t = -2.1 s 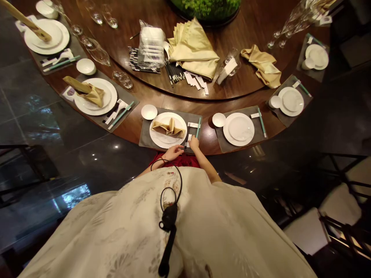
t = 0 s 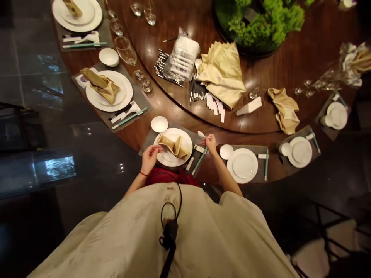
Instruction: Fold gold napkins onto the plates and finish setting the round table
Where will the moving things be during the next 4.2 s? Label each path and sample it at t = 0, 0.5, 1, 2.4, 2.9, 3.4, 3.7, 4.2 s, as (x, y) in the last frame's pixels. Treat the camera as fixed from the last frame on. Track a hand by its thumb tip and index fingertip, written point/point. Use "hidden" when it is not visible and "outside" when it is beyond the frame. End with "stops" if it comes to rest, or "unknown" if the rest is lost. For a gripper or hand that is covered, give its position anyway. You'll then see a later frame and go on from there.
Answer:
white ceramic spoon: (202, 135) (196, 156) hidden (198, 154) stops
white packet with purple print: hidden hidden hidden hidden hidden (157, 96) (139, 144) (147, 148)
left hand: (159, 148)/(160, 147) (167, 153)/(167, 150) (166, 157)/(165, 154) (175, 70)/(177, 70) unknown
right hand: (206, 137)/(205, 137) (193, 155)/(192, 160) unknown

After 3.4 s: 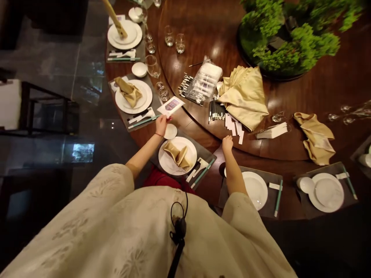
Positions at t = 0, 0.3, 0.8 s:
white packet with purple print: (170, 107) (146, 147) (153, 152)
left hand: (166, 116)/(167, 119) (144, 154)/(147, 157) (153, 161)/(152, 165)

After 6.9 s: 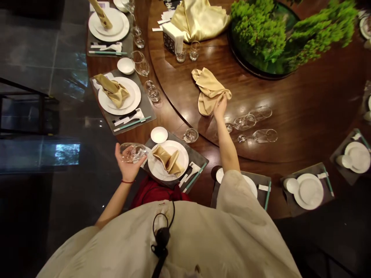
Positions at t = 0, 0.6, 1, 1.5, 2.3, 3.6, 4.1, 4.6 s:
loose gold napkin: (210, 90) (201, 87) stops
clear glass tumbler: (133, 153) (203, 157) (200, 146) stops
small stemmed glass: (242, 139) (242, 139) (242, 139) (237, 153) (251, 179) (246, 169) (240, 169) (240, 169)
clear wine glass: (246, 122) (246, 122) (246, 122) (246, 122) (246, 122) (246, 122) (273, 141) hidden
left hand: (149, 158)/(120, 143) (205, 167)/(202, 148) (200, 153)/(196, 137) (207, 175)/(202, 161) (209, 244)/(204, 235) (247, 207)/(240, 203) (245, 186)/(239, 182) (239, 180)/(234, 175)
right hand: (205, 122)/(205, 117) (204, 139)/(203, 133) (216, 146)/(212, 143) (220, 146)/(219, 143) (236, 162)/(234, 159) (243, 171)/(239, 168) (243, 138)/(241, 133) unknown

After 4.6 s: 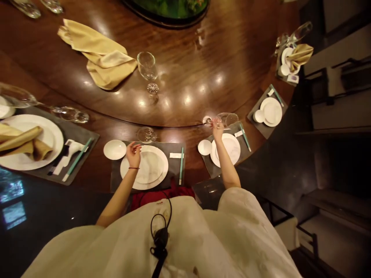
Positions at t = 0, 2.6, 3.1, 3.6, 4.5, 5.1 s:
round wooden turntable: (159, 35) (159, 35) (159, 35) (159, 35) outside outside
clear wine glass: (148, 69) (270, 91) (271, 87) stops
left hand: (140, 147)/(135, 143) (217, 193)/(214, 190) (217, 196)/(213, 195) unknown

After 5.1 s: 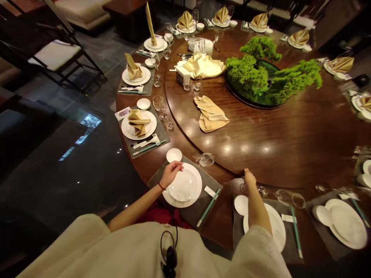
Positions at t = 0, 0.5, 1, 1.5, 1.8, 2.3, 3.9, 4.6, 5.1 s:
round wooden turntable: (252, 93) (247, 91) (246, 90) (252, 86) (250, 88) (249, 89) (247, 124) stops
slim black utensil: hidden hidden hidden hidden hidden hidden (199, 138) (185, 193) (197, 202)
left hand: (182, 166)/(182, 165) (184, 147)/(184, 146) (191, 148)/(192, 148) (188, 131)/(182, 124) (192, 134)/(183, 120) (188, 128)/(183, 119) (200, 144)/(198, 143) (185, 204)/(183, 204) (184, 195)/(184, 189)
right hand: (244, 176)/(243, 170) (220, 165)/(219, 159) (234, 174)/(234, 172) (224, 158)/(223, 160) (225, 151)/(226, 156) (228, 146)/(226, 153) (230, 168)/(226, 166) (183, 194)/(182, 190) (199, 198)/(198, 199)

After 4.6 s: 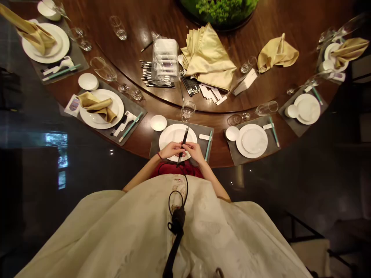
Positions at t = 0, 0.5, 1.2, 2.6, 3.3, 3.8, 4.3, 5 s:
slim black utensil: (183, 144) (199, 149) stops
left hand: (187, 151)/(186, 153) (184, 147)/(183, 143) (188, 147)/(188, 145) (182, 137)/(182, 135) (178, 144)/(179, 141) (169, 148)/(167, 147) (169, 148)/(168, 147) (165, 146)/(161, 142)
right hand: (182, 145)/(180, 144) (199, 145)/(199, 146) (198, 151)/(199, 151) (201, 154)/(201, 155) (208, 139)/(207, 139) (203, 94)/(202, 93) unknown

